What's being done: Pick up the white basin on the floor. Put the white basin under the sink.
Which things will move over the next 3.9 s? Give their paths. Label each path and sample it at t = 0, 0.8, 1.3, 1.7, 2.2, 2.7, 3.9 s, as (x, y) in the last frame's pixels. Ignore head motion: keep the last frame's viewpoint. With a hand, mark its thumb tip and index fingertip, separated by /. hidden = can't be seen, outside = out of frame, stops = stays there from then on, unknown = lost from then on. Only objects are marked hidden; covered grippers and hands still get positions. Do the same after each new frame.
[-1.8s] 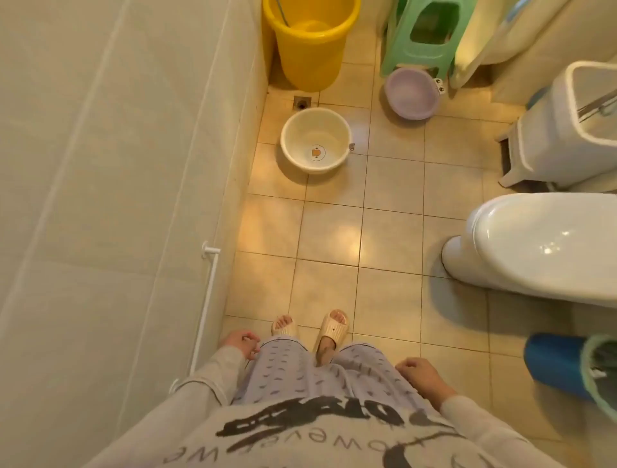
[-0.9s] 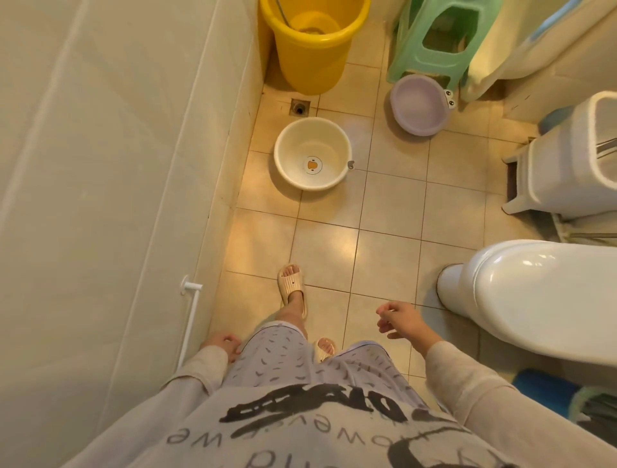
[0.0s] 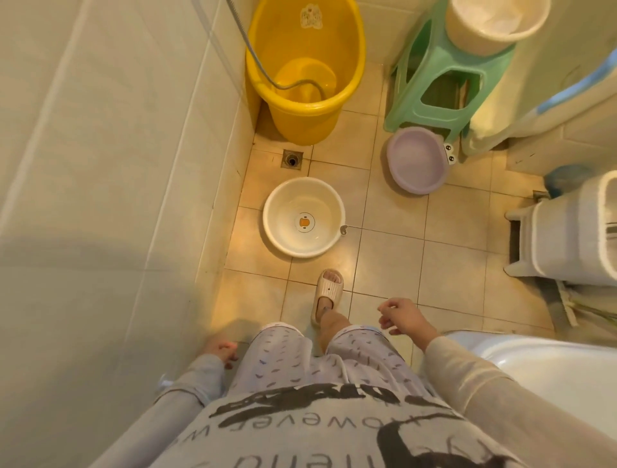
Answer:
white basin with duck print: (305, 217) (305, 217) (304, 214) (306, 220) (304, 236) (320, 217) (380, 349)
left hand: (232, 350)/(237, 356) (267, 229)/(272, 232) (272, 234)/(268, 235) (270, 239)/(268, 241) (244, 243)/(244, 245) (239, 225)/(234, 222) (381, 264)/(384, 264)
right hand: (382, 308)/(379, 314) (371, 242)/(367, 245) (343, 207)/(344, 207) (340, 214)/(343, 213) (360, 225)/(363, 227) (401, 212)/(401, 211) outside

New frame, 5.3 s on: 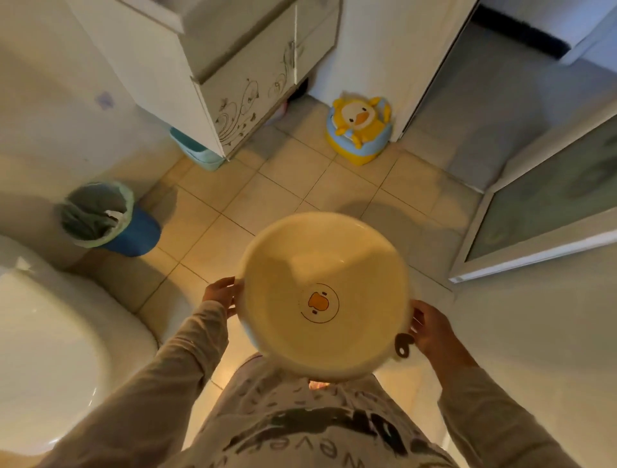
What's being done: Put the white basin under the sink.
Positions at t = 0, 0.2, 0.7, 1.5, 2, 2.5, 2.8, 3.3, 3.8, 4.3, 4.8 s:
white basin with duck print: (324, 295) (330, 244) (371, 161) (379, 88) (349, 75) (342, 91) (333, 127) (301, 157) (273, 144) (278, 143) (278, 143)
left hand: (244, 285)/(241, 279) (252, 238)/(251, 233) (300, 159)/(297, 159) (321, 131)/(316, 131) (308, 127)/(300, 136) (319, 142)/(311, 153) (318, 174)/(312, 183) (288, 190)/(284, 195) (265, 170)/(259, 170) (308, 170)/(309, 172) (374, 168)/(375, 162)
right hand: (407, 303)/(404, 303) (409, 268)/(408, 267) (436, 196)/(435, 194) (424, 88)/(422, 92) (388, 71)/(385, 73) (371, 80)/(367, 88) (361, 114)/(359, 119) (322, 143)/(321, 144) (294, 132)/(293, 131) (350, 140)/(346, 143) (394, 112)/(390, 115)

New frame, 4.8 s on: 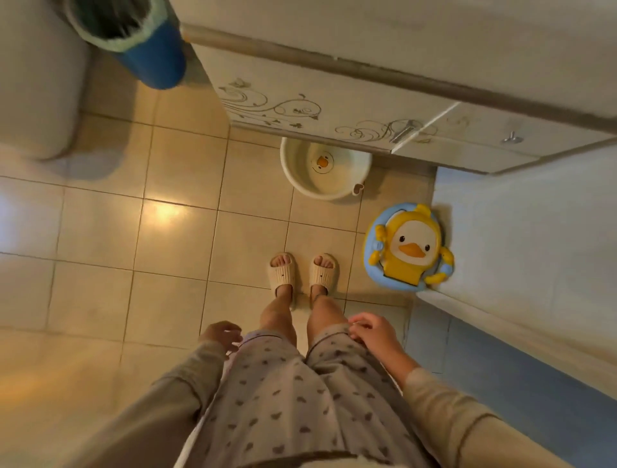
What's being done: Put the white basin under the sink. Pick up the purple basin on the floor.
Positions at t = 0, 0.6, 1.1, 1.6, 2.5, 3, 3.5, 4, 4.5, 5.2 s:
left hand: (236, 339)/(242, 338) (219, 356)/(221, 346) (263, 457)/(269, 443) (135, 442)/(140, 429) outside outside outside outside outside outside
right hand: (352, 329)/(347, 324) (388, 284)/(393, 293) (276, 247)/(271, 251) (227, 250)/(226, 249) outside outside outside outside outside outside

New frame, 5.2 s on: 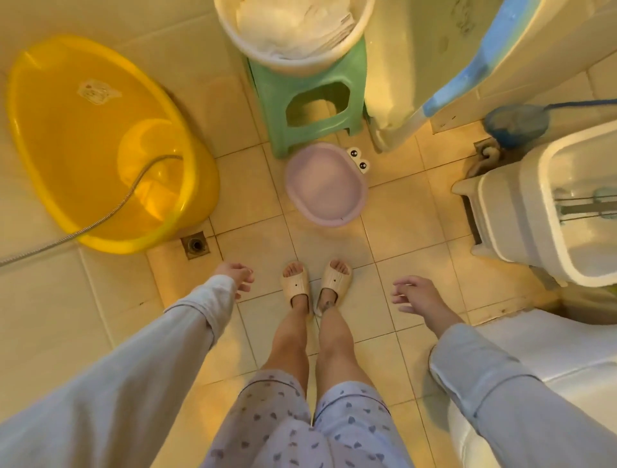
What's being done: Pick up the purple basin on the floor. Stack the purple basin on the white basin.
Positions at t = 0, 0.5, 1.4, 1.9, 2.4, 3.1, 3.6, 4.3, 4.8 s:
purple basin with cartoon eyes: (327, 184) (327, 184) (330, 249) (353, 285) (388, 295) outside outside outside outside
left hand: (248, 271)/(253, 273) (290, 194)/(286, 194) (276, 260)/(272, 257) (272, 297)/(264, 283) (301, 260)/(304, 255) (373, 431)/(385, 425) outside outside outside
right hand: (399, 289)/(393, 284) (357, 220)/(365, 219) (383, 270)/(385, 263) (429, 321)/(429, 307) (441, 365)/(444, 352) outside outside outside outside

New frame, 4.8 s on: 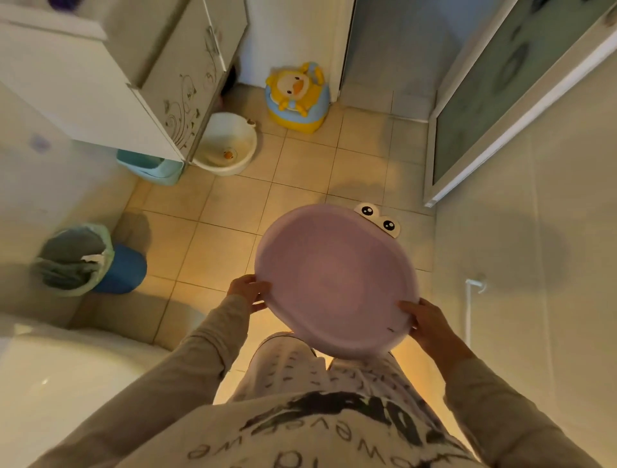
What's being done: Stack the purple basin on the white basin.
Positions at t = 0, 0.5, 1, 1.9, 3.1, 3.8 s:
purple basin with cartoon eyes: (335, 280) (358, 183) (344, 117) (286, 53) (234, 128) (221, 141)
left hand: (271, 288)/(266, 279) (308, 196)/(300, 198) (302, 137)/(297, 143) (250, 81)/(248, 79) (228, 147)/(229, 152) (218, 163)/(217, 174)
right hand: (394, 306)/(397, 298) (412, 188)/(412, 188) (392, 109)/(392, 112) (311, 25)/(306, 32) (242, 105)/(242, 106) (234, 122)/(235, 119)

